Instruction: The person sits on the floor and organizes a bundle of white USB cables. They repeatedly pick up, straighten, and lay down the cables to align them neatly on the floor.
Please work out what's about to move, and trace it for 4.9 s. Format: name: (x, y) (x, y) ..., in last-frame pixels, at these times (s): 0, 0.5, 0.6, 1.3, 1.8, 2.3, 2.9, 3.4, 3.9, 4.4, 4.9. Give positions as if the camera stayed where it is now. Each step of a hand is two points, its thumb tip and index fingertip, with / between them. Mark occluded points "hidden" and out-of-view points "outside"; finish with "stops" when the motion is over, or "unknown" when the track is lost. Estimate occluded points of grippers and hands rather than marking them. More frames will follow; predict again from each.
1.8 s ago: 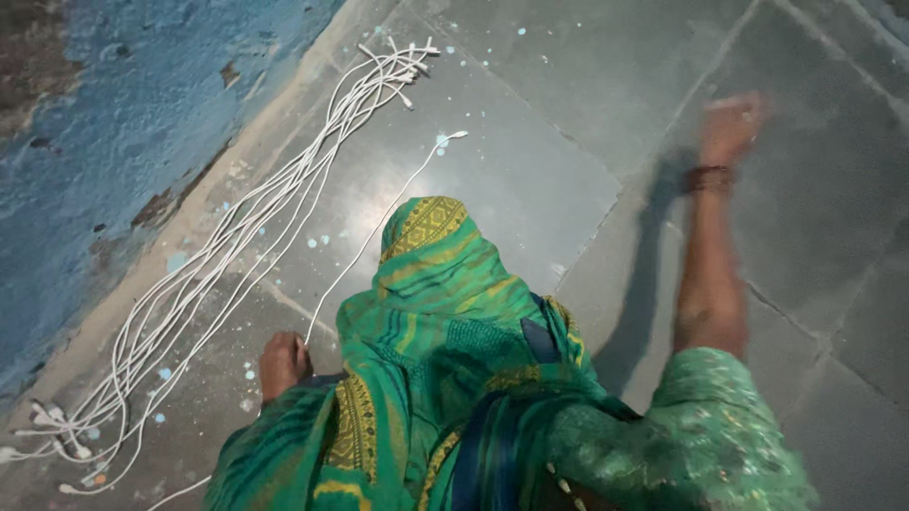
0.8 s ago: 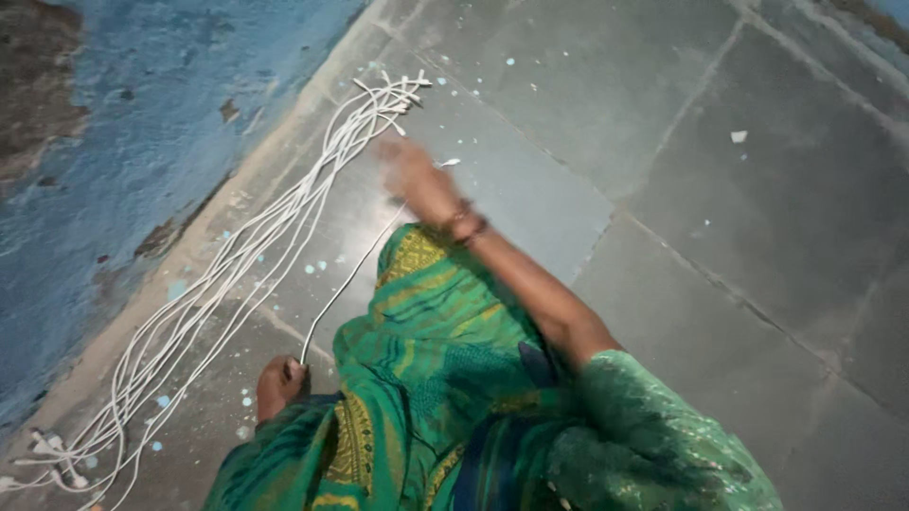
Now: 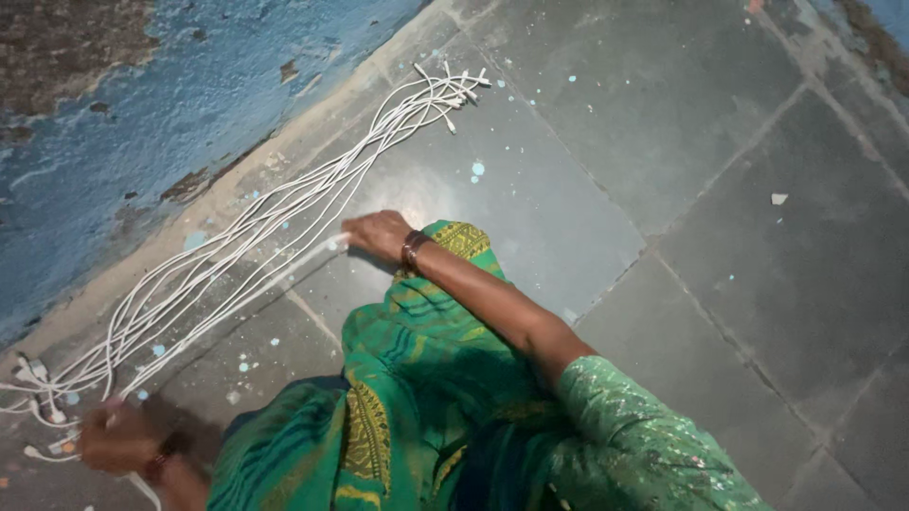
bundle of white USB cables: (263, 220) (263, 220) (263, 220) (263, 220) (263, 220) (263, 220) (263, 220) (263, 220) (234, 241) (233, 245) (187, 283)
white USB cable: (199, 329) (229, 317) (235, 314) (231, 298) (184, 333) (201, 323) (240, 299) (284, 271) (285, 270) (287, 266) hidden
left hand: (129, 400)/(121, 394) (123, 438)/(113, 436) (111, 446)/(101, 442) (84, 423)/(59, 415) (329, 278)/(314, 240) (295, 276)/(289, 277) (170, 349)/(163, 362) (170, 365)/(165, 364) (197, 373)/(173, 355) (273, 311)/(231, 282) (345, 249)/(306, 203)
right hand: (346, 238)/(354, 237) (415, 149)/(407, 152) (428, 142)/(420, 144) (411, 141)/(412, 143) (347, 252)/(348, 240) (358, 194)/(363, 185) (413, 135)/(415, 134) (453, 109)/(460, 89) (381, 155)/(372, 142) (388, 159)/(385, 155) (371, 196)/(373, 184)

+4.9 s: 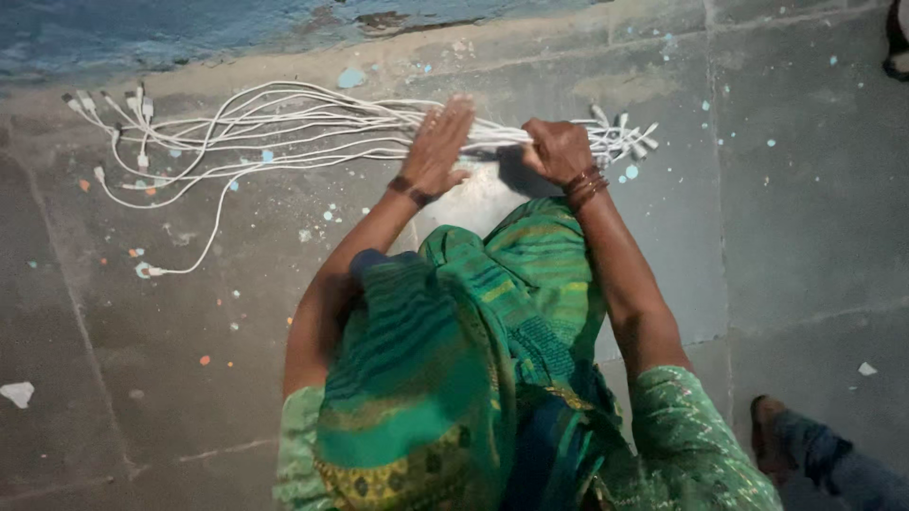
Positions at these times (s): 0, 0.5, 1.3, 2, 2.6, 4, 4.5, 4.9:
bundle of white USB cables: (362, 128) (390, 154) (408, 170) (396, 124) (414, 114) (417, 123) stops
left hand: (465, 176)/(464, 112) (358, 160)/(364, 150) (197, 214)/(192, 215) (132, 174)/(138, 190) (249, 189)/(240, 146) (346, 214)/(344, 181) (384, 182)/(383, 130) (402, 167)/(407, 161)
right hand: (524, 146)/(533, 135) (567, 103)/(566, 94) (621, 114)/(615, 116) (682, 29)/(676, 37) (581, 77)/(595, 47) (480, 99)/(483, 92) (482, 117)/(477, 111) (489, 101)/(487, 91)

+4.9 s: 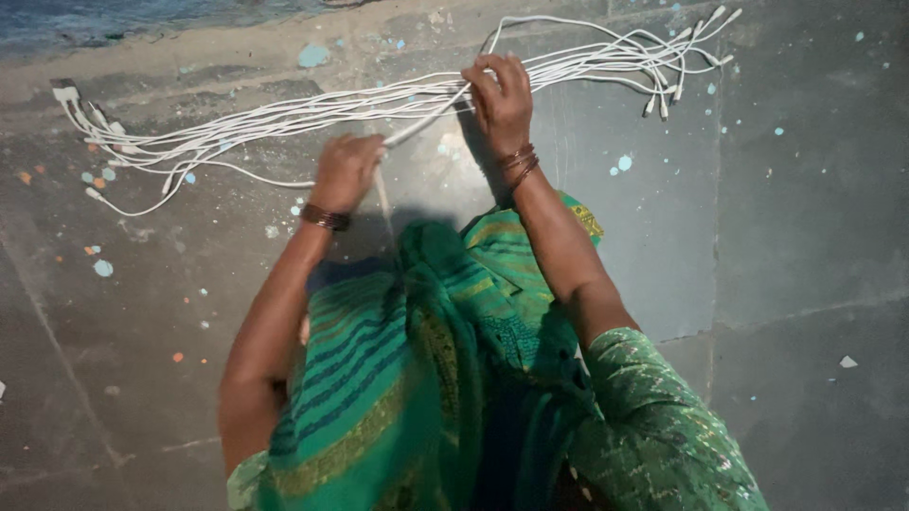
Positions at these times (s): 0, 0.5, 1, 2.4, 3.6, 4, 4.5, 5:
white USB cable: (419, 125) (394, 104) (362, 146) (396, 196) (390, 199) stops
left hand: (376, 152)/(381, 146) (199, 172)/(199, 167) (79, 256)/(79, 258) (126, 254)/(111, 250) (119, 245)/(121, 245) (166, 222)/(147, 207) (274, 178)/(263, 139) (301, 160)/(306, 156)
right hand: (470, 86)/(467, 75) (537, 54)/(537, 45) (633, 49)/(639, 21) (696, 136)/(754, 137) (581, 81)/(590, 63) (534, 75)/(532, 73) (565, 71)/(568, 64) (587, 69)/(590, 60)

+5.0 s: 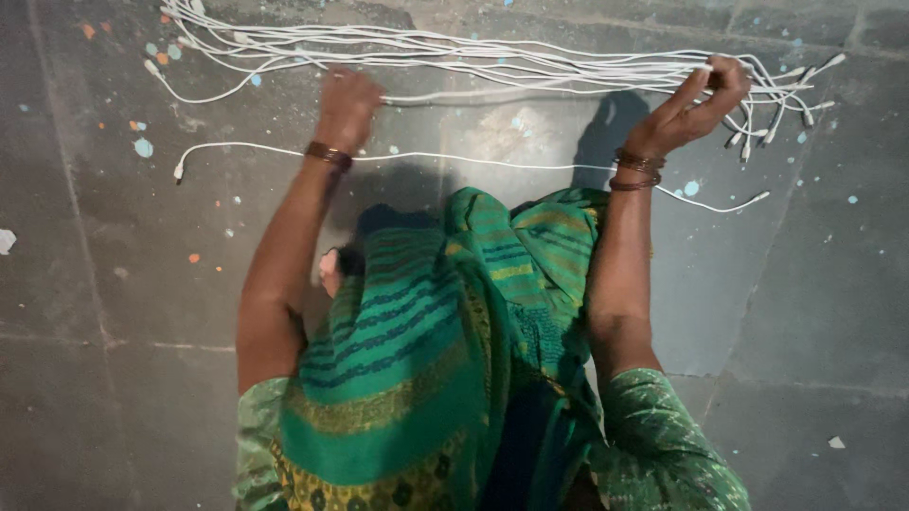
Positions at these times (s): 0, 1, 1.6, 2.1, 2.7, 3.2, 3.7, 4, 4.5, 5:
white USB cable: (454, 97) (444, 141) (446, 177) stops
white USB cable: hidden hidden hidden hidden (462, 77) (460, 120) (455, 63) (436, 73) (419, 109) (442, 140)
left hand: (370, 97)/(375, 94) (143, 169)/(140, 167) (160, 171)/(158, 169) (174, 174)/(168, 165) (265, 124)/(264, 110) (403, 127)/(428, 91) (297, 88)/(289, 89) (175, 62)/(164, 59) (117, 134)/(117, 141) (169, 153)/(156, 151)
right hand: (706, 74)/(710, 64) (712, 108)/(725, 101) (743, 185)/(775, 180) (747, 152)/(780, 146) (527, 98)/(529, 92) (511, 136)/(513, 133) (604, 63)/(610, 65) (646, 63)/(657, 66) (670, 89)/(678, 90) (709, 131)/(723, 116)

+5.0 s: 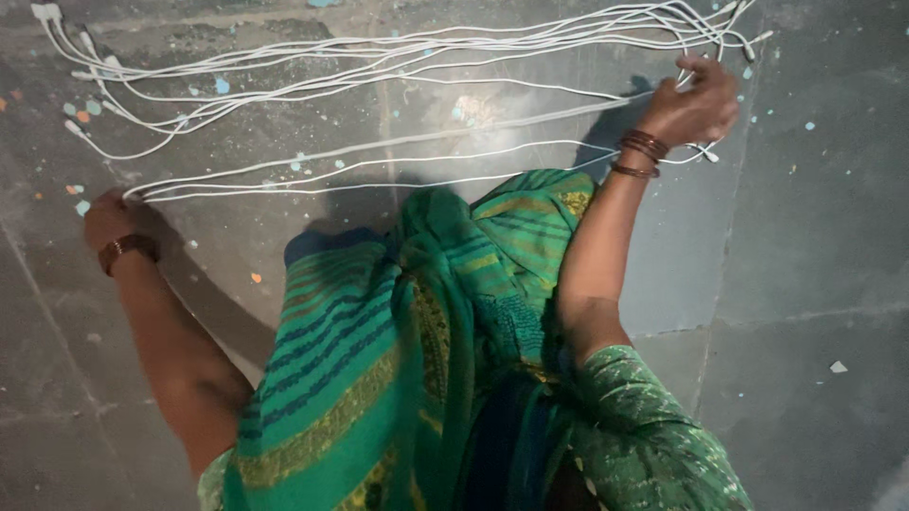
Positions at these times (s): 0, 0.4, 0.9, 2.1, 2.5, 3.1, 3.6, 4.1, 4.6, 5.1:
white USB cable: (405, 139) (409, 166) (414, 168) (414, 168) (414, 168) (414, 168) (414, 168) (414, 168) hidden hidden
white USB cable: hidden hidden hidden (408, 57) (404, 60) (389, 47) (398, 79) (413, 104) (416, 143) (417, 160)
left hand: (130, 194)/(118, 194) (134, 199)/(113, 192) (163, 158)/(152, 133) (288, 118)/(287, 70) (277, 98)/(284, 99) (112, 120)/(120, 131) (93, 156)/(79, 139) (120, 162)/(115, 161) (117, 201)/(114, 197) (139, 209)/(126, 192)
right hand: (675, 87)/(686, 70) (677, 91)/(708, 71) (545, 49)/(553, 20) (498, 38)/(508, 33) (502, 33)/(513, 29) (604, 20)/(610, 12) (641, 28)/(652, 7) (704, 48)/(721, 29) (716, 106)/(759, 96) (721, 82)/(761, 77)

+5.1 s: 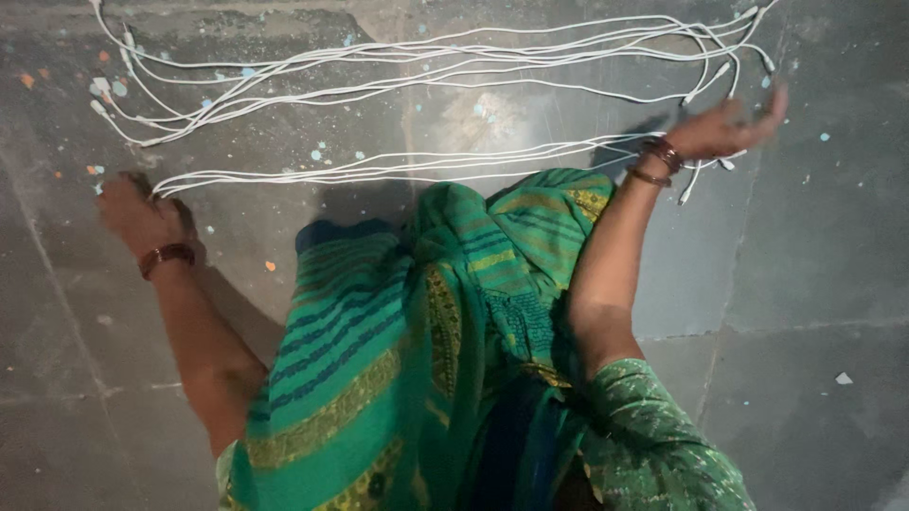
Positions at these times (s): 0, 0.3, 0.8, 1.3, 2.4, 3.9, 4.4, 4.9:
white USB cable: hidden hidden (435, 72) (441, 78) (388, 86) (437, 156) stops
white USB cable: hidden hidden hidden hidden (431, 104) (428, 104) (428, 94) (430, 76)
left hand: (152, 201)/(141, 184) (182, 154)/(173, 139) (296, 118)/(300, 84) (303, 109)/(305, 100) (94, 143)/(87, 143) (214, 151)/(214, 142) (235, 136)/(242, 125) (256, 128)/(256, 106)
right hand: (737, 96)/(777, 93) (578, 88)/(585, 80) (582, 56)/(591, 54) (578, 49)/(591, 56) (640, 57)/(649, 59) (633, 85)/(660, 67) (656, 61)/(661, 58) (727, 55)/(724, 45)

